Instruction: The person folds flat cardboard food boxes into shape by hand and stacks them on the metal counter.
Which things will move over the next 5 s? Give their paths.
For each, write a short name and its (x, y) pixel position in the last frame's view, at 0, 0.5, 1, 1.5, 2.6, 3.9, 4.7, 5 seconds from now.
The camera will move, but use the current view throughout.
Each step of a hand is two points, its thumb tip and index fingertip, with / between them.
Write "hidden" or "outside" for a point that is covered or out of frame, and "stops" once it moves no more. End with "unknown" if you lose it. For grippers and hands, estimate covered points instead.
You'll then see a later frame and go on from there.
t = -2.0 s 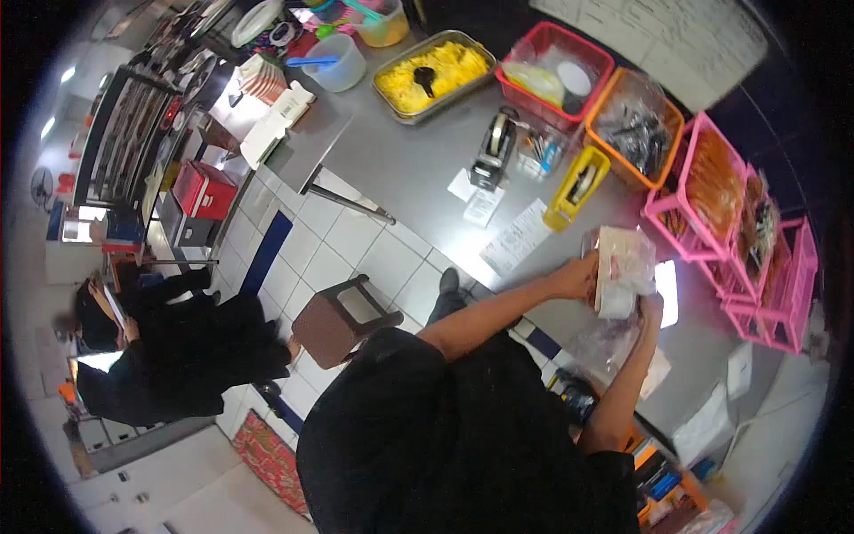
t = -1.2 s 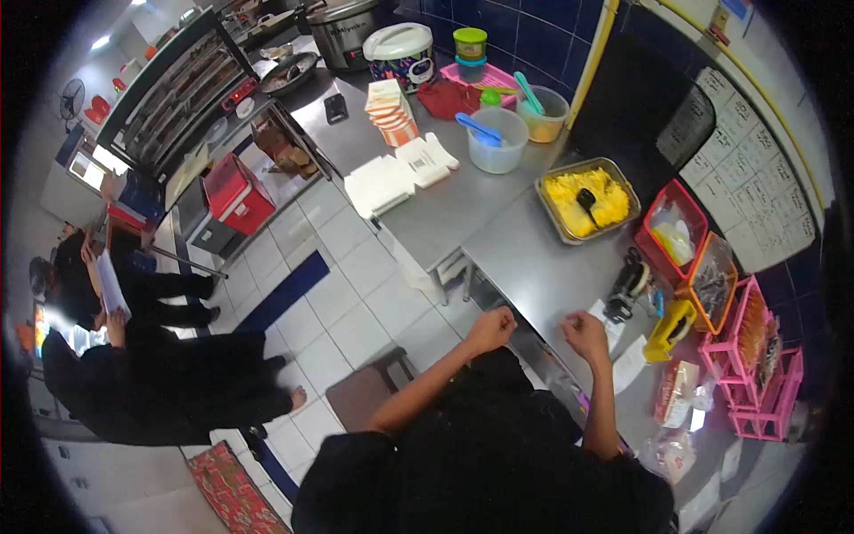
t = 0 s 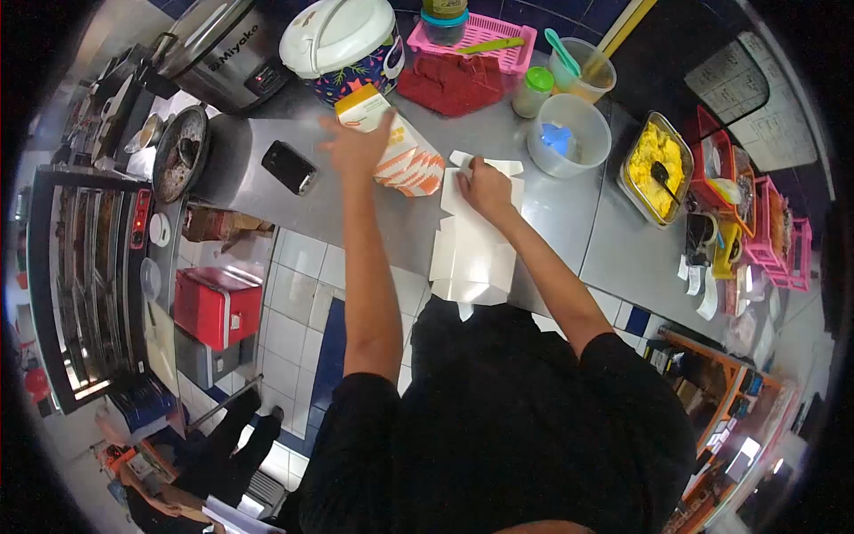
printed cardboard food box: (476, 234) (475, 230) (478, 225) (481, 232) (481, 240) (516, 225) (537, 242) (538, 243)
stack of folded food boxes: (394, 147) (391, 147) (397, 128) (389, 137) stops
left hand: (392, 117)/(317, 124) (409, 187)/(381, 139) (417, 168)/(400, 131) (467, 181)/(467, 180) (476, 186)/(477, 187) (470, 232)/(477, 222) (481, 220)/(477, 220) (487, 220)/(484, 219)
right hand: (460, 177)/(476, 169) (453, 157)/(480, 165) (472, 157)/(471, 156) (503, 174)/(500, 170) (484, 194)/(486, 189) (507, 224)/(509, 218) (505, 232)/(513, 222) (504, 234)/(511, 224)

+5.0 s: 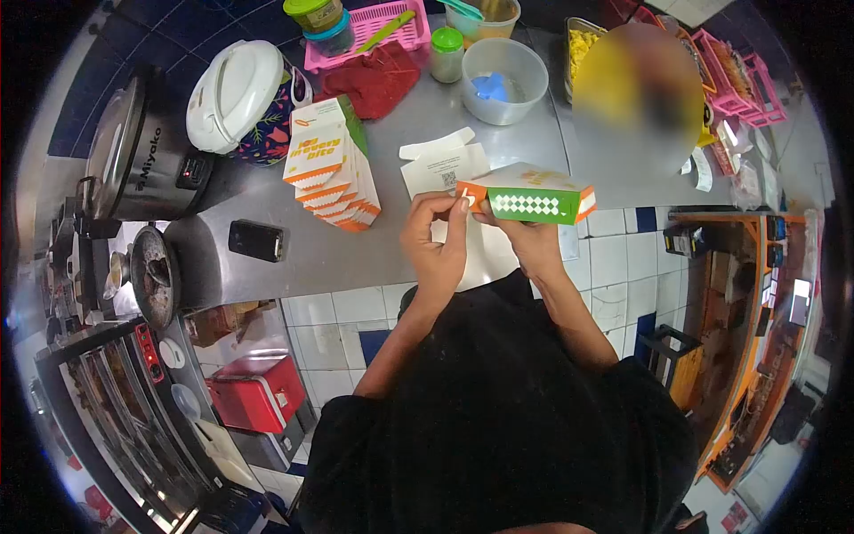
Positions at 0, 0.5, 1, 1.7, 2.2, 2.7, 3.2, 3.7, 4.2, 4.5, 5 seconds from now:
printed cardboard food box: (523, 200) (507, 197) (380, 215) (409, 253) (435, 211) (478, 186) (474, 177) (431, 189) (452, 153) (461, 158) (447, 177)
left hand: (463, 204)/(460, 205) (451, 222)/(447, 217) (332, 273)/(307, 282) (334, 304)/(326, 303) (366, 266)/(357, 266) (407, 235)/(403, 235) (412, 235)/(410, 235) (370, 224)/(355, 220) (472, 243)/(462, 230) (466, 232)/(456, 227) (433, 216)/(420, 210)
right hand: (486, 209)/(489, 195) (475, 206)/(482, 185) (377, 258)/(357, 230) (402, 236)/(389, 212) (397, 232)/(383, 216) (429, 217)/(424, 201) (427, 214)/(419, 203) (467, 185)/(479, 172) (478, 198)/(481, 206) (478, 203)/(477, 210) (473, 214)/(470, 210)

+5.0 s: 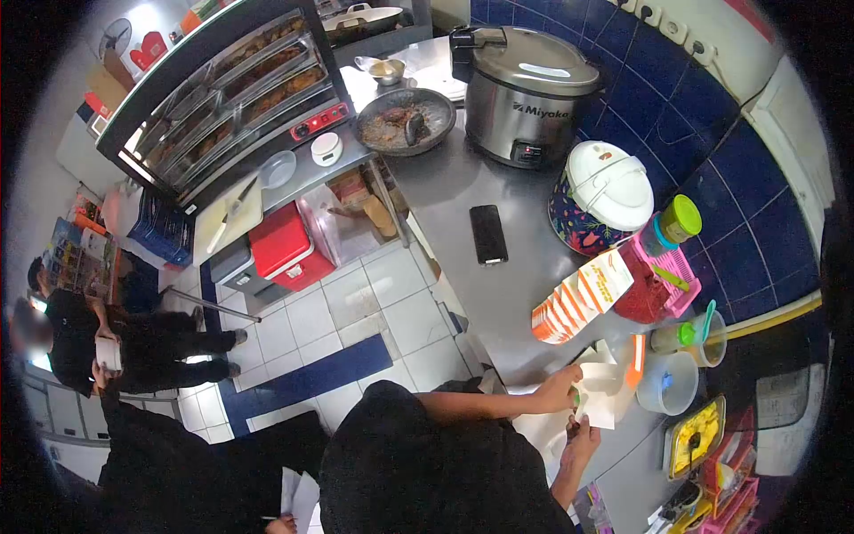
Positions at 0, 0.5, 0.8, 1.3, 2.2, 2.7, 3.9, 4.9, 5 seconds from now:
printed cardboard food box: (607, 387) (594, 375) (592, 377) (594, 377) (590, 385) (587, 377) (577, 395) (429, 430) (431, 443)
left hand: (577, 390)/(577, 379) (578, 405)/(570, 408) (579, 411)/(579, 414) (579, 415)/(584, 415) (594, 416)/(590, 417) (602, 403)/(589, 408) (595, 404)/(597, 399) (468, 433)/(465, 417) (473, 446)/(469, 431)
right hand: (586, 416)/(585, 412) (590, 418)/(586, 426) (586, 419)/(583, 424) (587, 420)/(585, 426) (605, 417)/(617, 406) (619, 403)/(624, 398) (609, 378)/(613, 371) (487, 421)/(489, 418) (490, 434)/(491, 432)

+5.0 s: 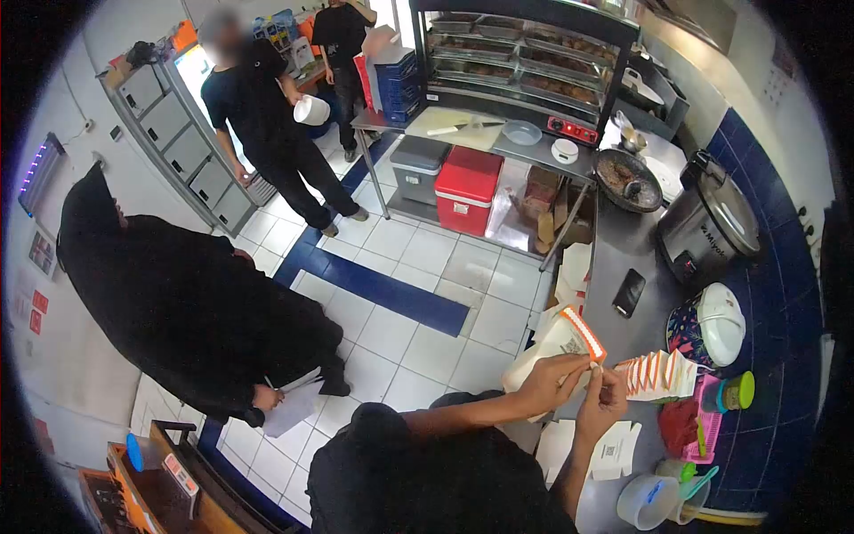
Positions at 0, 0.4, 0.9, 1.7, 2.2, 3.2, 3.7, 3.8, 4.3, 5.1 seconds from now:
printed cardboard food box: (552, 351) (544, 384) (552, 372) (567, 326) (588, 396) (665, 414) (670, 404) (671, 403) (676, 404) (668, 372)
left hand: (582, 371)/(591, 356) (571, 411)/(579, 395) (575, 400)/(587, 387) (570, 343)/(583, 332) (601, 355)/(603, 361) (674, 381)/(681, 375) (671, 374)/(680, 370) (669, 375)/(679, 372) (667, 377)/(670, 376) (663, 358)/(658, 366)
right hand: (595, 373)/(595, 374) (581, 408)/(580, 413) (588, 397)/(589, 400) (575, 354)/(580, 350) (621, 388)/(621, 382) (649, 444)/(667, 446) (674, 431)/(669, 435) (677, 430)/(669, 432) (687, 416)/(685, 436) (676, 366)/(681, 370)

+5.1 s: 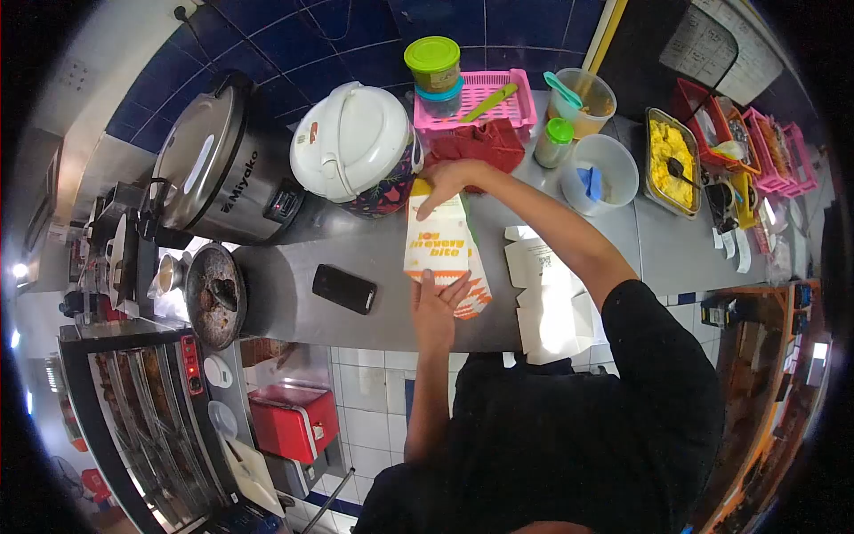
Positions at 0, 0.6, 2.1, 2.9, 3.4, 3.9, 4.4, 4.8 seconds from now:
printed cardboard food box: (436, 235) (456, 267) (460, 235) (457, 228) (435, 256) hidden hidden hidden
stack of folded food boxes: (455, 267) (457, 285) (465, 265) (463, 256) (448, 281) (450, 261) stops
stack of brown paper trays: (299, 333) (299, 333) (299, 333) (299, 333) (299, 333) (299, 333) (296, 333) (312, 362)
left hand: (427, 274)/(435, 264) (437, 299)/(462, 305) (438, 280)/(457, 273) (435, 255)/(446, 267) (398, 339)/(409, 343) (421, 446)/(423, 444) (409, 428)/(411, 426) (337, 419)/(318, 424)
right hand: (424, 219)/(421, 188) (441, 255)/(415, 208) (441, 250)/(418, 203) (432, 235)/(423, 197) (376, 311)/(359, 292) (319, 356)/(323, 350) (303, 332)/(302, 330) (324, 350)/(322, 349)

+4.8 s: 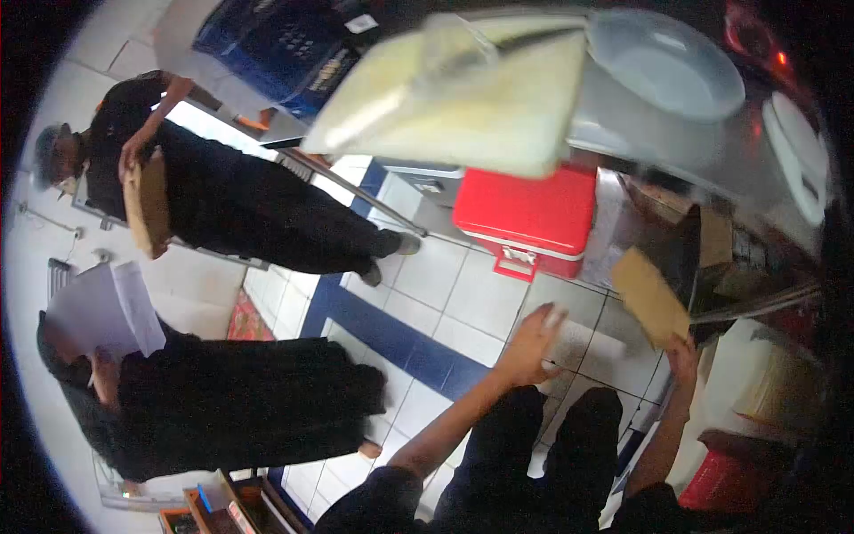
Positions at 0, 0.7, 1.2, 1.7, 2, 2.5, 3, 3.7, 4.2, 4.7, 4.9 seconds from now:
stack of brown paper trays: (651, 298) (202, 160) (225, 118) (225, 111) hidden hidden hidden hidden hidden hidden hidden
left hand: (554, 366)/(557, 318) (224, 179)/(191, 191) (245, 119)/(215, 140) (243, 121)/(210, 126) (264, 111)/(248, 101) unknown
right hand: (667, 343)/(667, 333) (105, 196)/(152, 60) outside outside outside unknown

